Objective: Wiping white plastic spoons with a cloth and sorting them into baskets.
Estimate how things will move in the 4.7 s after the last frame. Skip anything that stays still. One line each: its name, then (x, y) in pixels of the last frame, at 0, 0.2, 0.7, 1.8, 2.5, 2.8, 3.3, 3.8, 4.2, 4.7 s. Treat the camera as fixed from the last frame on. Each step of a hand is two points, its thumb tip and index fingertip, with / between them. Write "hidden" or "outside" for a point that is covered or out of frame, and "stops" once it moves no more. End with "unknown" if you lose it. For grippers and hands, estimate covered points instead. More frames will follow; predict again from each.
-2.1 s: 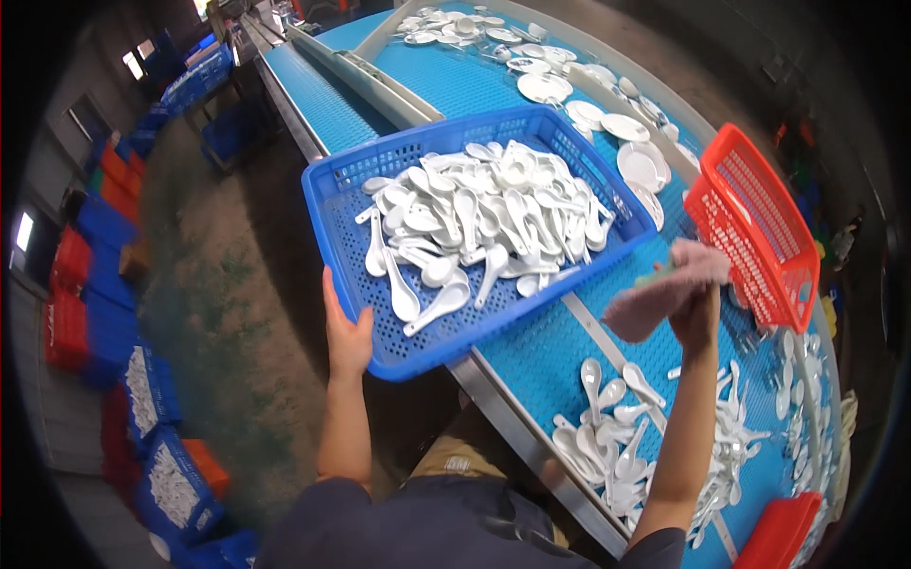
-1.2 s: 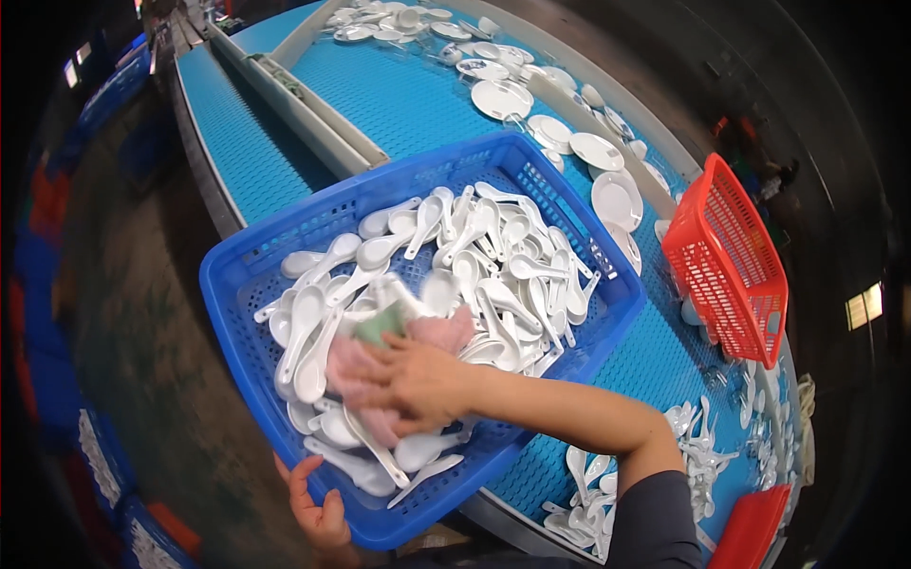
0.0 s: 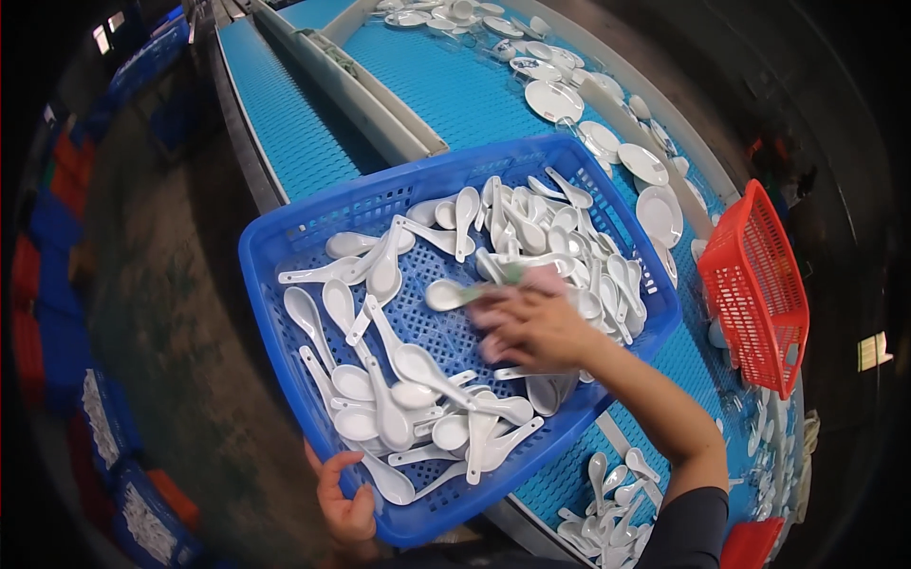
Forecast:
pink and green cloth: (521, 302) (529, 183) (510, 337) (703, 398) (636, 567) (627, 565) (617, 557) (610, 557) (635, 547) (632, 542)
pair of white spoons: hidden hidden hidden (610, 491) (605, 475) (609, 472) hidden hidden hidden hidden
pair of white spoons: hidden hidden hidden hidden hidden hidden hidden (596, 454) (617, 483) (607, 417)
left hand: (367, 493)/(359, 459) (368, 493)/(361, 459) (365, 494)/(355, 458) (350, 456)/(338, 414) (591, 474)/(582, 449) (582, 473)/(592, 439) (616, 495)/(637, 472) (602, 459)/(600, 442) (619, 486)/(621, 472) (612, 437)/(602, 398)
right hand: (505, 351)/(490, 332) (520, 212)/(519, 199) (510, 331)/(515, 325) (726, 425)/(723, 403) outside/(656, 558) outside/(632, 567) (617, 567)/(628, 552) (624, 566)/(623, 549) (625, 560)/(640, 536) (635, 542)/(644, 530)

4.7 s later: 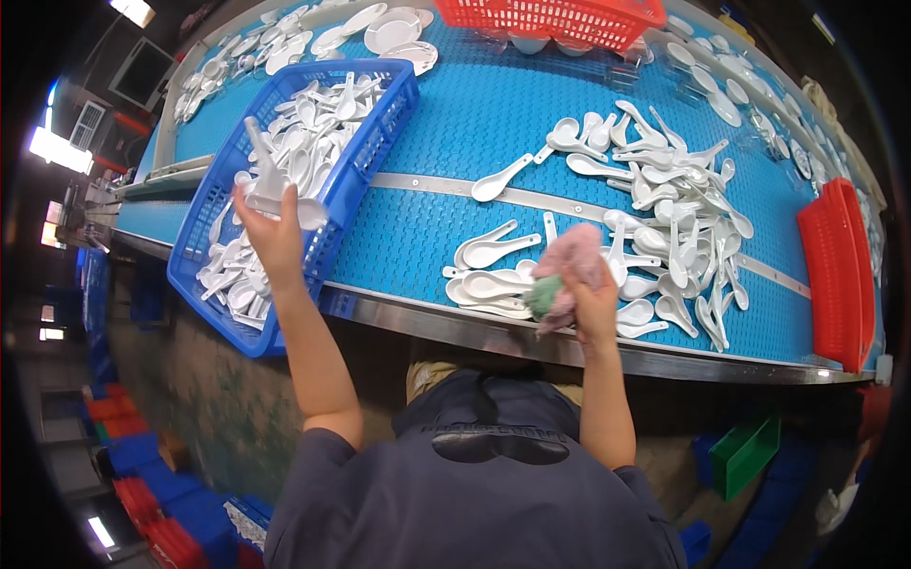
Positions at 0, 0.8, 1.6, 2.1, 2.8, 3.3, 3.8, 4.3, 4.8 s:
pink and green cloth: (565, 273) (534, 261) (511, 251) (534, 272) (632, 282) (620, 293) (466, 272) (610, 231) (684, 309)
bunch of white spoons: (491, 249) (511, 242) (477, 228) (484, 248) hidden hidden hidden hidden hidden
small bunch of white spoons: hidden hidden hidden hidden (484, 296) (455, 234) (460, 239) (239, 171) hidden
left hand: (302, 187)/(268, 178) (500, 255)/(500, 232) (491, 232)/(494, 218) (474, 220)/(496, 219) (401, 234)/(376, 198) (448, 239)/(460, 241) (451, 260)/(458, 252) (278, 218)/(265, 201) (558, 278)/(565, 238)
right hand: (563, 270)/(570, 251) (556, 281)/(557, 246) (500, 264)/(501, 243) (497, 277)/(508, 242) (635, 299)/(645, 255) (606, 307)/(630, 257) (481, 258)/(477, 250) (593, 235)/(591, 237) (681, 306)/(691, 294)

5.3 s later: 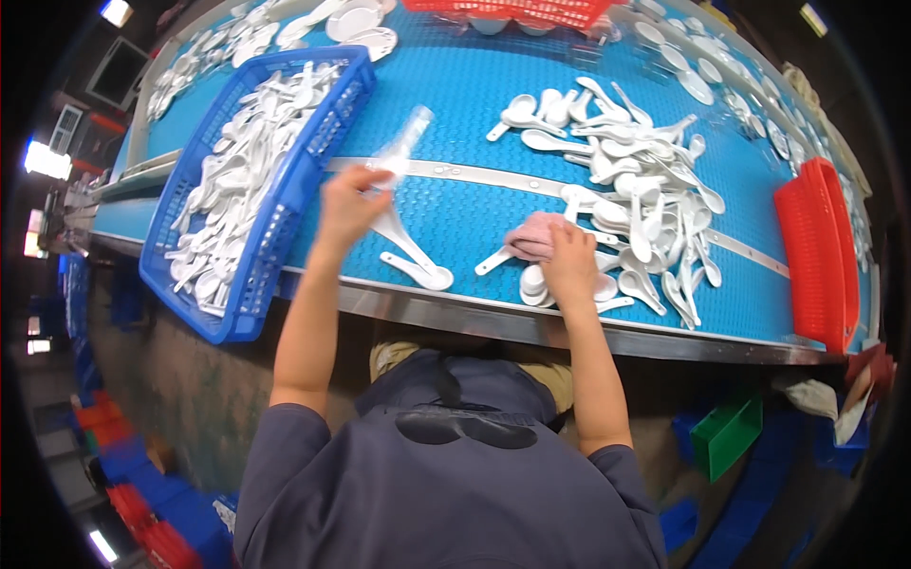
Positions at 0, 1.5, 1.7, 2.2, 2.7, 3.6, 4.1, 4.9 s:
pink and green cloth: (534, 238) (555, 226) (515, 230) (561, 210) (552, 236) (535, 309) (529, 308) (527, 308)
few white spoons: hidden (499, 212) (437, 188) (252, 136) hidden hidden hidden hidden
white plastic spoon: hidden hidden hidden (521, 268) (326, 185) hidden hidden hidden
left hand: (382, 193)/(382, 175) (493, 246)/(487, 231) (519, 275)/(525, 228) (265, 163)/(221, 145) (330, 207)/(333, 184) (536, 186)/(557, 150) (617, 147)/(625, 104) (505, 225)/(517, 192)
right hand: (552, 258)/(555, 225) (547, 242)/(549, 216) (517, 235)/(530, 189) (561, 194)/(560, 187) (547, 224)/(537, 195) (541, 301)/(555, 283) (536, 303)/(547, 286) (540, 300)/(543, 288)

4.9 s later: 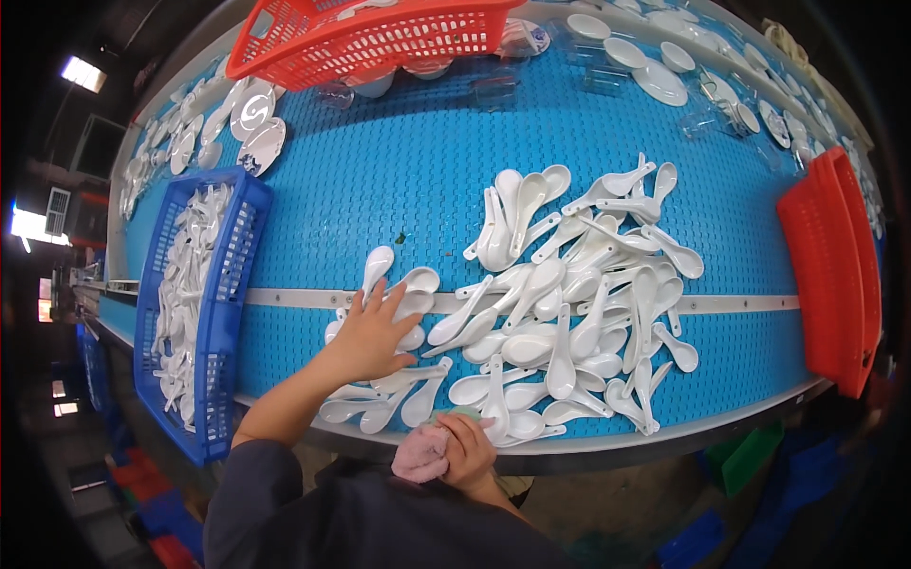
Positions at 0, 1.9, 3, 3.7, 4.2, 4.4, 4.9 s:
white plastic spoon: hidden hidden (549, 243) outside hidden hidden hidden
left hand: (406, 353)/(416, 312) (562, 228)/(555, 210) (538, 248)/(536, 240) outside (554, 198)/(527, 163) (533, 245)/(532, 215) (427, 356)/(436, 322)

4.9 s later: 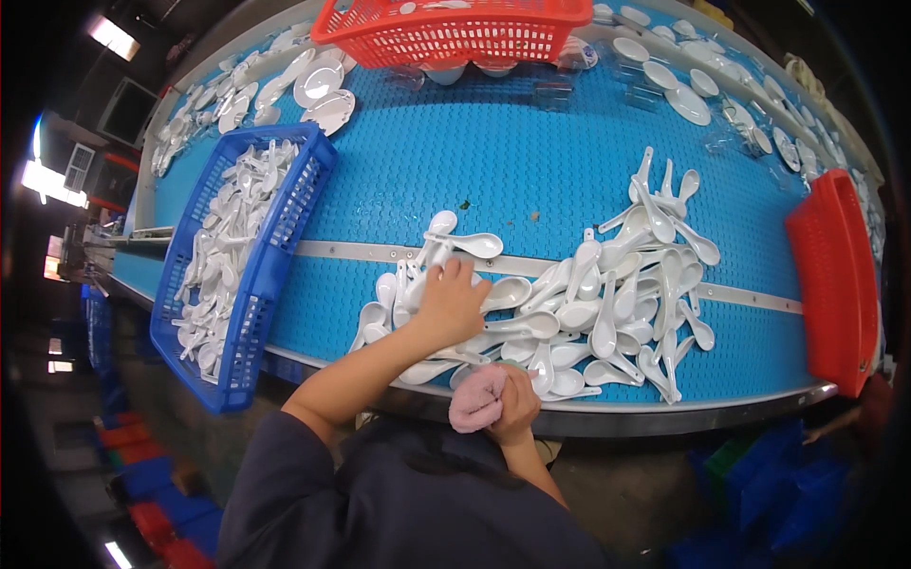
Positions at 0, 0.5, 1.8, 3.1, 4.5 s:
pink and green cloth: (480, 397) (613, 289) (501, 211) (769, 459) (627, 212)
left hand: (476, 314)/(488, 282) (439, 323)/(456, 288) (441, 333)/(442, 304) (433, 338)/(435, 310) (582, 317)/(608, 291)
right hand: (482, 387)/(495, 373) (619, 280)/(613, 265) (495, 227)/(505, 213) (774, 465)/(778, 444) (637, 229)/(633, 209)

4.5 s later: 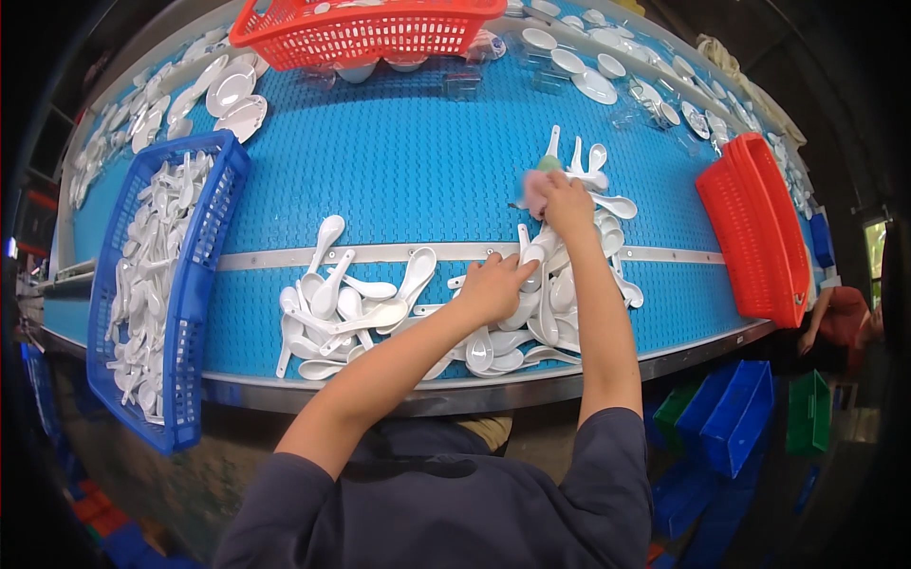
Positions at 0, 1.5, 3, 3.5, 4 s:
pink and green cloth: (539, 188) (642, 225) (654, 444) (683, 471) (726, 418)
left hand: (509, 292)/(531, 263) (510, 299)/(534, 271) (326, 349)/(337, 333) (296, 335)/(295, 318) (319, 282)/(315, 261)
right hand: (551, 203)/(546, 185) (647, 235)/(656, 223) (688, 453)/(688, 450) (711, 477)/(712, 465) (760, 464)/(759, 425)

